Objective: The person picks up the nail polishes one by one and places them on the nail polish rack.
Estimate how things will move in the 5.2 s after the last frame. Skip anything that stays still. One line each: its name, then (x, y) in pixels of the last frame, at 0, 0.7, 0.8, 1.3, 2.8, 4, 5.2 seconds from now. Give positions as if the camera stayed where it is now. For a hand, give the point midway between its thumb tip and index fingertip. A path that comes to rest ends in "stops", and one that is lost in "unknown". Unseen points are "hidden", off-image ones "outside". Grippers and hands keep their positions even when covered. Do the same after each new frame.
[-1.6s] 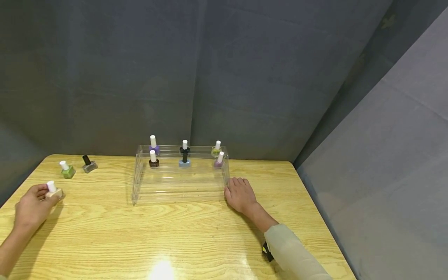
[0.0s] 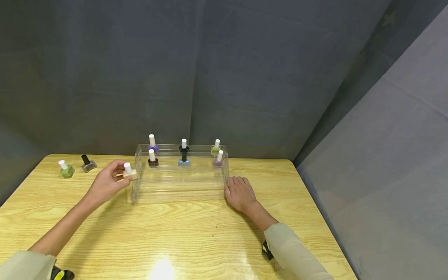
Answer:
cream nail polish bottle with white cap: (130, 173) (145, 172) (146, 172) (151, 174) stops
left hand: (141, 171) (155, 170) (156, 170) (160, 173) (160, 173) (93, 164) (93, 162)

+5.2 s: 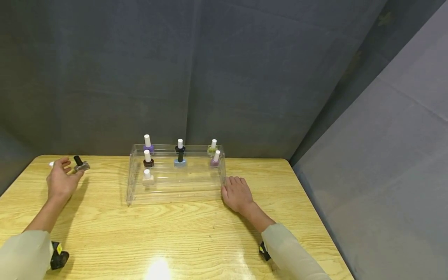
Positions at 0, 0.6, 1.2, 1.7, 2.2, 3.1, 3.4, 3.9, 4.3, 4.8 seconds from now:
grey nail polish bottle with black cap: (81, 165) (81, 165) (81, 165) (85, 165) (94, 165) (136, 162) (158, 167) (175, 173) (180, 174) (181, 175)
left hand: (86, 163) (88, 163) (90, 162) (96, 164) (102, 164) (143, 160) (165, 164) (183, 169) (187, 172) (189, 173)

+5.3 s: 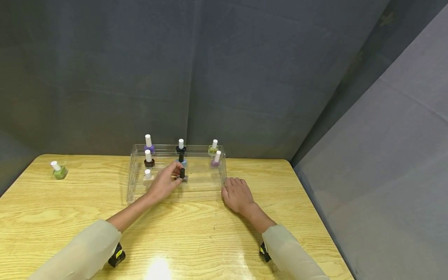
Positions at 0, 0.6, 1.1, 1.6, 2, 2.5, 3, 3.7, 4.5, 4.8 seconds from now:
green nail polish bottle with white cap: (59, 170) (59, 170) (59, 170) (59, 170) (59, 170) (59, 170) (58, 169) (66, 172) (98, 164) (117, 161)
left hand: (190, 175) (185, 172) (139, 175) (73, 173) (63, 173) (67, 169) (69, 165) (77, 169) (108, 160) (126, 157)

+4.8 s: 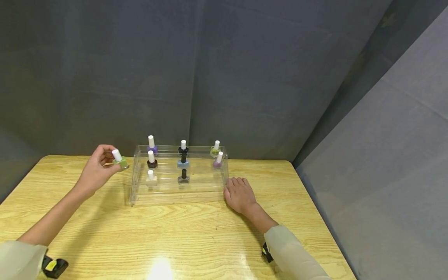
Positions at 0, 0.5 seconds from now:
green nail polish bottle with white cap: (120, 161) (161, 162)
left hand: (129, 158) (165, 158)

